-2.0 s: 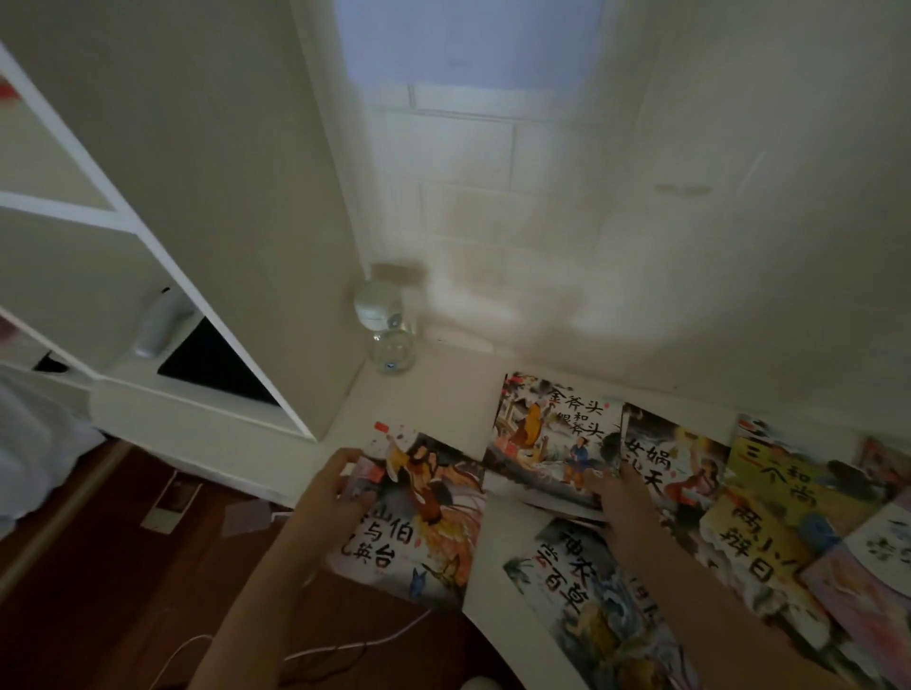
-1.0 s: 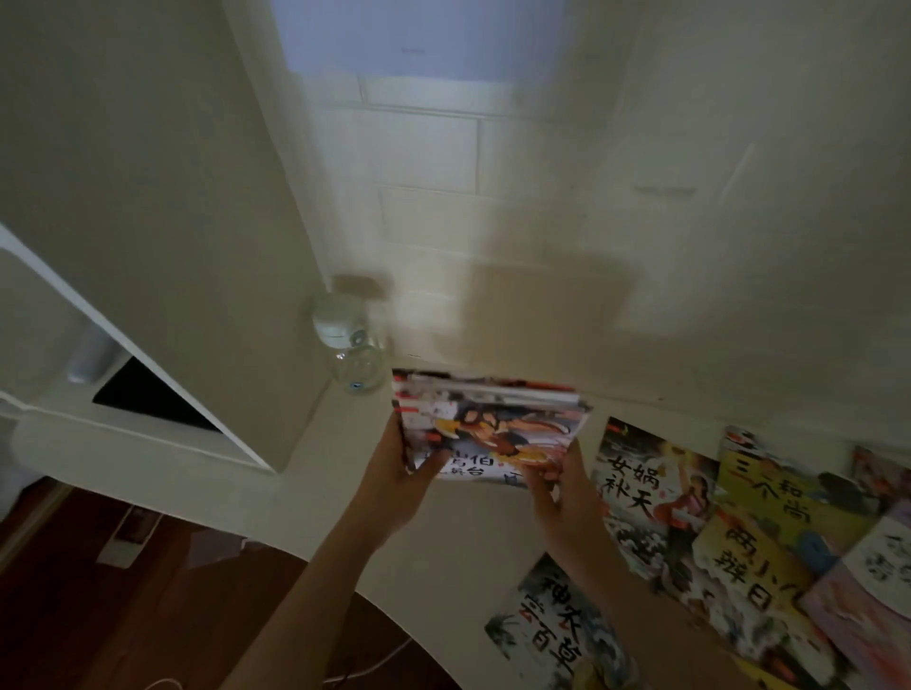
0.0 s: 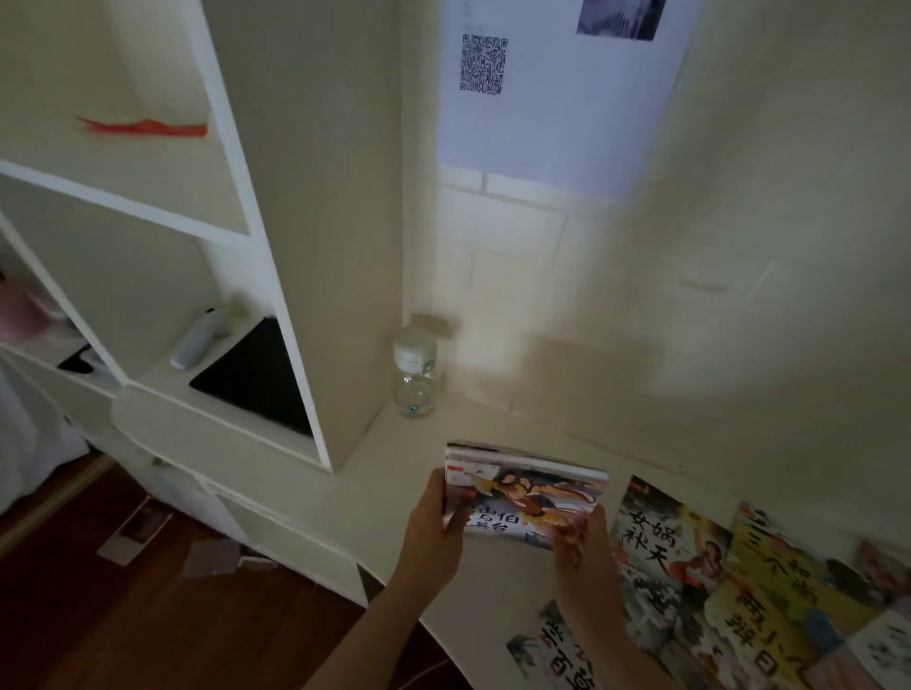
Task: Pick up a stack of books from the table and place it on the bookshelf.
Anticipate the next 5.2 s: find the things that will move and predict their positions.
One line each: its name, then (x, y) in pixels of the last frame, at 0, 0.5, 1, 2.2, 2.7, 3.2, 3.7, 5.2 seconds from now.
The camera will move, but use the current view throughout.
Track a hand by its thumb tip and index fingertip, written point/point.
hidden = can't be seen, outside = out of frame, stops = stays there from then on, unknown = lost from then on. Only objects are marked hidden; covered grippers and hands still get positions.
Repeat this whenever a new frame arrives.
left hand: (466, 503)/(469, 477) (481, 443)/(486, 450) (500, 481)/(481, 447) unknown
right hand: (553, 523)/(561, 523) (599, 470)/(575, 482) (566, 500)/(571, 482) unknown

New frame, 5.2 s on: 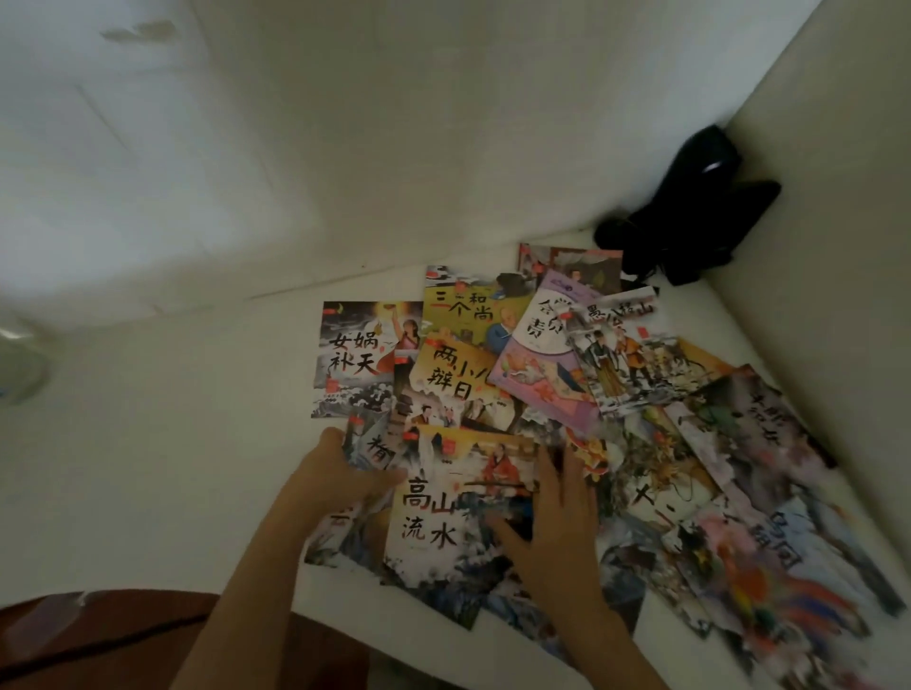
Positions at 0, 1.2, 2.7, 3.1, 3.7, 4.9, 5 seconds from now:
stack of picture books with yellow mountain cover (高山流水): (458, 515) (346, 406) (418, 359) (434, 362) (379, 353) (340, 330) (391, 348)
left hand: (406, 471)/(359, 445) (321, 379)/(305, 331) (366, 340)/(354, 274) (388, 383)/(347, 306) (357, 363)/(319, 338) (301, 294)/(288, 284) (356, 320)/(343, 307)
right hand: (487, 502)/(538, 446) (406, 400)/(450, 368) (487, 380)/(492, 355) (477, 402)/(493, 360) (404, 361)/(448, 321) (450, 382)/(445, 359) (508, 380)/(505, 354)

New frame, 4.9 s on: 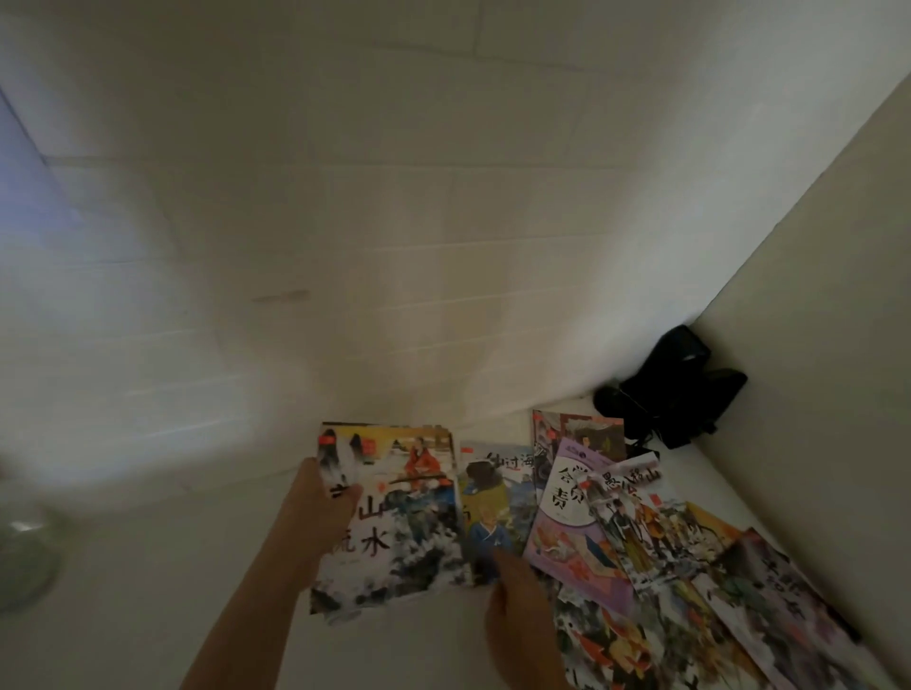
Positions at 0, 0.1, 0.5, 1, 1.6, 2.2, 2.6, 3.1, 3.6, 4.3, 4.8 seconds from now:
stack of picture books with yellow mountain cover (高山流水): (390, 515) (433, 528) (459, 540) (463, 529) (653, 531) (728, 515) (720, 550) (788, 631) outside outside outside
left hand: (355, 480)/(340, 467) (401, 501)/(383, 483) (447, 519)/(391, 508) (452, 500)/(418, 483) (636, 516)/(575, 494) (690, 502)/(681, 444) (713, 554)/(657, 493) (761, 613)/(726, 542) (811, 657)/(765, 596) outside/(814, 677) outside/(823, 606)
right hand: (494, 565)/(484, 537) (548, 560)/(541, 530) (534, 631)/(537, 571) (548, 569)/(552, 533) (700, 533)/(710, 516) (747, 546)/(752, 534) (741, 577)/(769, 555) (790, 648)/(835, 665) outside outside outside

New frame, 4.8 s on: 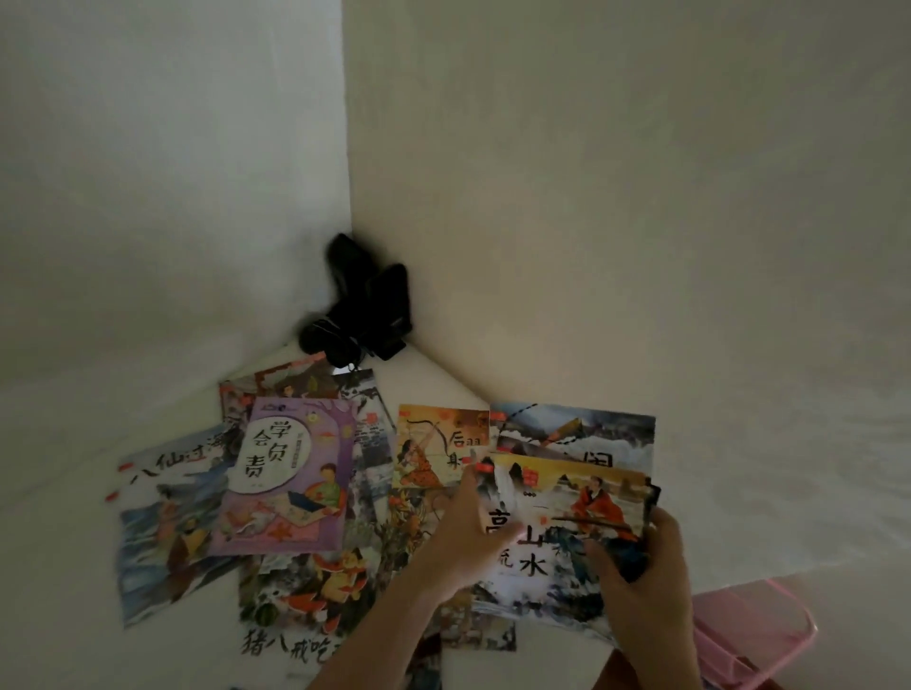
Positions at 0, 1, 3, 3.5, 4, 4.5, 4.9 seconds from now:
stack of picture books with yellow mountain cover (高山流水): (562, 538) (428, 494) hidden hidden hidden hidden hidden
left hand: (529, 515)/(480, 452) (410, 495)/(368, 443) unknown
right hand: (588, 543)/(622, 506) (431, 507)/(479, 475) unknown

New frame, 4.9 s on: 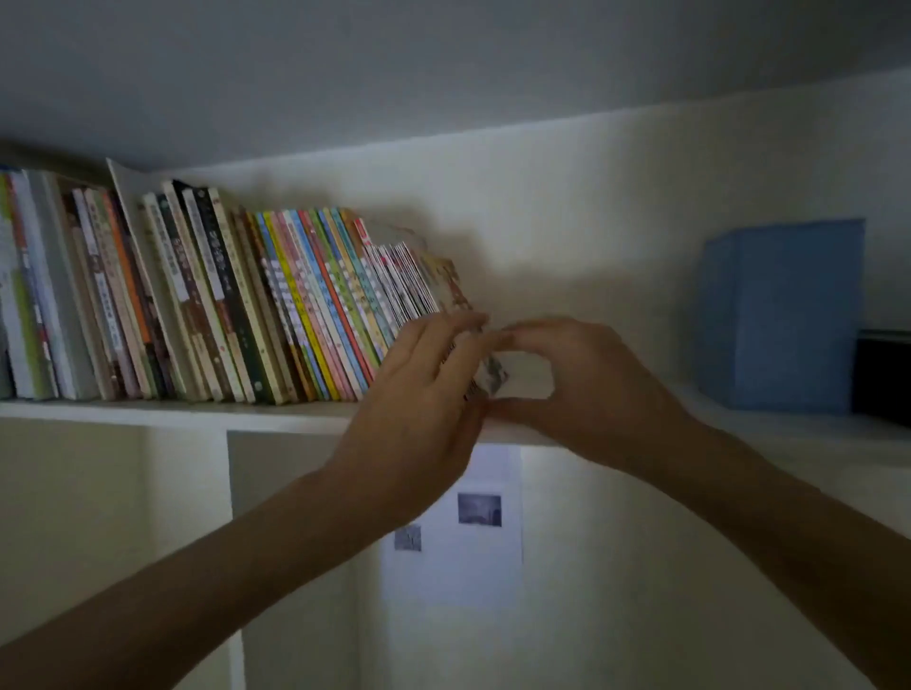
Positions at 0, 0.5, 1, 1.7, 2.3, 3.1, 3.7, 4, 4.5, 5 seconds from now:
left hand: (496, 396)/(495, 329) outside outside outside outside outside outside outside outside outside
right hand: (476, 402)/(480, 361) outside unknown

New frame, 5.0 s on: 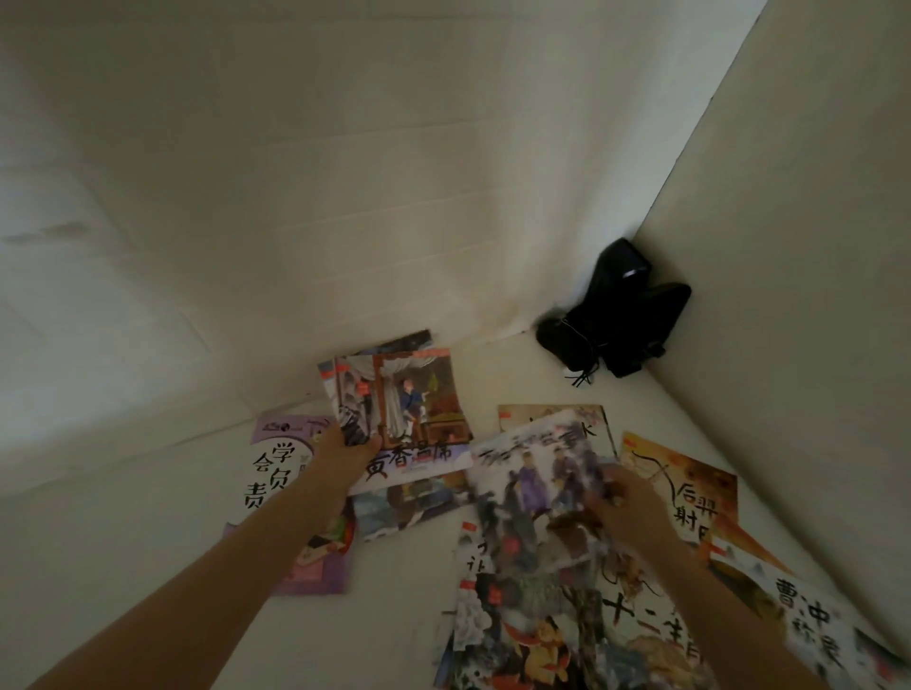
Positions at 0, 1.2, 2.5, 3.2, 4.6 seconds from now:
stack of picture books with purple-robed figures cover (方仲永的故事): (404, 434) (514, 463) (525, 637) (548, 487) (546, 438)
left hand: (381, 439)/(370, 443) (480, 468)/(470, 425) (523, 614)/(470, 594) (532, 475)/(501, 447) (525, 446)/(504, 409)
right hand: (582, 484)/(579, 482) (548, 479)/(561, 469) outside (622, 455)/(608, 469) (574, 456)/(596, 445)

